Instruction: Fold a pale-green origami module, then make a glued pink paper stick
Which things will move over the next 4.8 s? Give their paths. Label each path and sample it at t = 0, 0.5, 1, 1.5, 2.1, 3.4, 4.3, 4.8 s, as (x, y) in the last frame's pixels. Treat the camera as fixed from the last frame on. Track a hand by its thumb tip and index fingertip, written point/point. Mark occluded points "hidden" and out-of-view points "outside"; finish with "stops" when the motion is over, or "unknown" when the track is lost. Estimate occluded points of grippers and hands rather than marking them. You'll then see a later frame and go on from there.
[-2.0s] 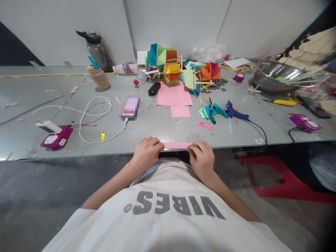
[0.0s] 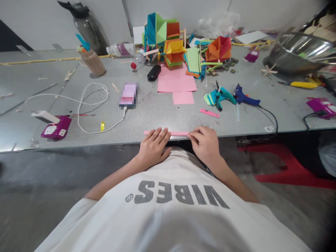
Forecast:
long pink paper strip: (176, 133) (177, 133) (178, 133) (179, 134) (173, 126) (163, 122) stops
left hand: (170, 147)/(171, 134) (171, 148)/(171, 133) (171, 147)/(171, 133) (185, 142)/(186, 135) (195, 117)/(190, 124) (176, 97)/(176, 101) (174, 100)/(175, 105) (174, 101)/(176, 105)
right hand: (189, 135)/(188, 137) (180, 142)/(176, 134) (196, 141)/(194, 133) (203, 138)/(203, 134) (190, 113)/(200, 114) (166, 86)/(176, 94) (163, 95)/(176, 98) (165, 95)/(177, 99)

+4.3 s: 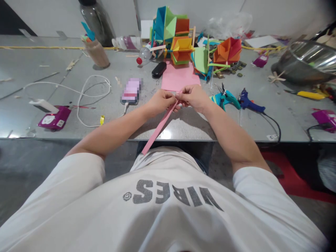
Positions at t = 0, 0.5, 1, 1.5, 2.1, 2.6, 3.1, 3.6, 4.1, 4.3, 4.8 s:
long pink paper strip: (163, 122) (163, 122) (162, 122) (163, 122) (166, 119) (172, 110) (177, 105) (184, 98) (187, 76) (186, 75) (192, 93)
left hand: (177, 100)/(179, 105) (178, 100)/(179, 105) (183, 101)/(181, 105) (180, 106)/(177, 109) (177, 106)/(175, 108) (180, 108)/(174, 109) (179, 112)/(175, 112) (182, 114)/(178, 114) (181, 103)/(178, 105) (182, 99)/(178, 103) (187, 112)/(182, 115)
right hand: (167, 93)/(180, 98) (169, 93)/(180, 98) (171, 96)/(180, 99) (173, 98)/(180, 100) (171, 98)/(180, 100) (179, 83)/(187, 90) (187, 74)/(194, 84) (204, 66)/(206, 77) (174, 85)/(186, 91) (172, 86)/(184, 93) (202, 68)/(207, 77)

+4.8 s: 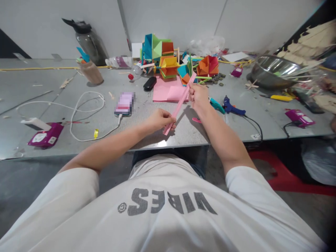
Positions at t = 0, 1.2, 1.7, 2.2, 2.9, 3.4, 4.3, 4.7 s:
long pink paper strip: (180, 103) (165, 140) (167, 142) (167, 146) (170, 143) (172, 144) (170, 144) (173, 144)
left hand: (177, 120)/(174, 123) (154, 142)/(153, 140) (152, 144)/(149, 149) (145, 149)/(144, 153) (144, 143)/(144, 144) (164, 158)/(166, 144) (183, 159)/(186, 144) (180, 157)/(184, 144)
right hand: (186, 81)/(192, 88) (179, 138)/(175, 141) (188, 143)/(182, 145) (193, 145)/(189, 147) (197, 140)/(196, 143) (198, 140)/(196, 144) (193, 145)/(186, 144) (199, 151)/(192, 142)

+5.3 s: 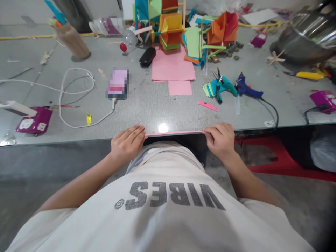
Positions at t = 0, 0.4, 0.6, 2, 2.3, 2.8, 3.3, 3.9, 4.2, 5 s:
long pink paper strip: (172, 133) (166, 108) (165, 103) (163, 109) (163, 106) (157, 106) (158, 105) (157, 103) stops
dark blue hot glue gun: (246, 89) (246, 89) (246, 89) hidden (230, 48) (186, 72) (190, 75) (191, 74) (194, 71) (203, 62)
left hand: (145, 137)/(147, 133) (158, 113)/(162, 111) (163, 108)/(163, 113) (173, 96)/(174, 99) (171, 93)/(171, 96) (167, 88)/(167, 91) stops
right hand: (204, 130)/(203, 133) (189, 95)/(194, 98) (184, 87)/(190, 87) unknown

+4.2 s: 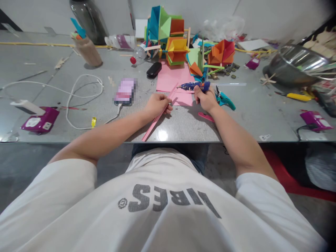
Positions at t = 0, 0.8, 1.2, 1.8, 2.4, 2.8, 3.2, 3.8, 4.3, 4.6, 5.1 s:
long pink paper strip: (161, 112) (162, 111) (167, 114) (170, 116) (172, 118) (171, 121) (169, 122) (166, 125) (170, 124) (170, 114) (162, 113)
dark blue hot glue gun: (196, 87) (204, 80) (204, 80) (204, 82) (198, 84) (194, 87) (193, 88) (189, 91) (195, 87) (204, 83) (204, 82)
left hand: (170, 100)/(171, 103) (172, 99)/(172, 102) (179, 104)/(180, 97) (183, 108)/(184, 102) (186, 107)/(181, 105) (183, 101)/(184, 106) (183, 103)/(182, 107) (179, 102)/(179, 107) (180, 111)/(181, 111) (180, 108)/(179, 111) (172, 100)/(175, 102)
right hand: (194, 84)/(197, 99) (198, 78)/(199, 90) (189, 92)/(194, 88) (194, 95)/(193, 94) (187, 93)/(190, 97) (185, 99)/(185, 100) (184, 101)/(184, 99) (178, 100)/(183, 101) (185, 94)/(188, 98) (191, 82)/(196, 90) (187, 86)/(196, 91)

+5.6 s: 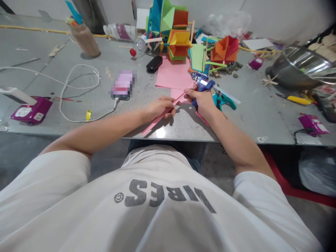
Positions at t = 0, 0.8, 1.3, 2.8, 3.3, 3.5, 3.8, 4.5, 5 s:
long pink paper strip: (165, 111) (163, 92) (164, 92) (165, 95) (165, 94) (166, 94) (165, 93) (168, 99) (173, 110)
dark blue hot glue gun: (202, 83) (189, 88) (188, 90) hidden (198, 81) (216, 75) (251, 64) (243, 102) (243, 102)
left hand: (175, 107)/(180, 106) (164, 96)/(168, 98) (164, 98)/(169, 99) (167, 99)/(169, 101) (166, 99)/(168, 101) (166, 99)/(169, 101) (165, 87)/(169, 98) (170, 96)/(174, 102) (173, 112)/(173, 119)
right hand: (182, 88)/(194, 89) (187, 88)/(185, 100) (189, 88)/(187, 105) unknown

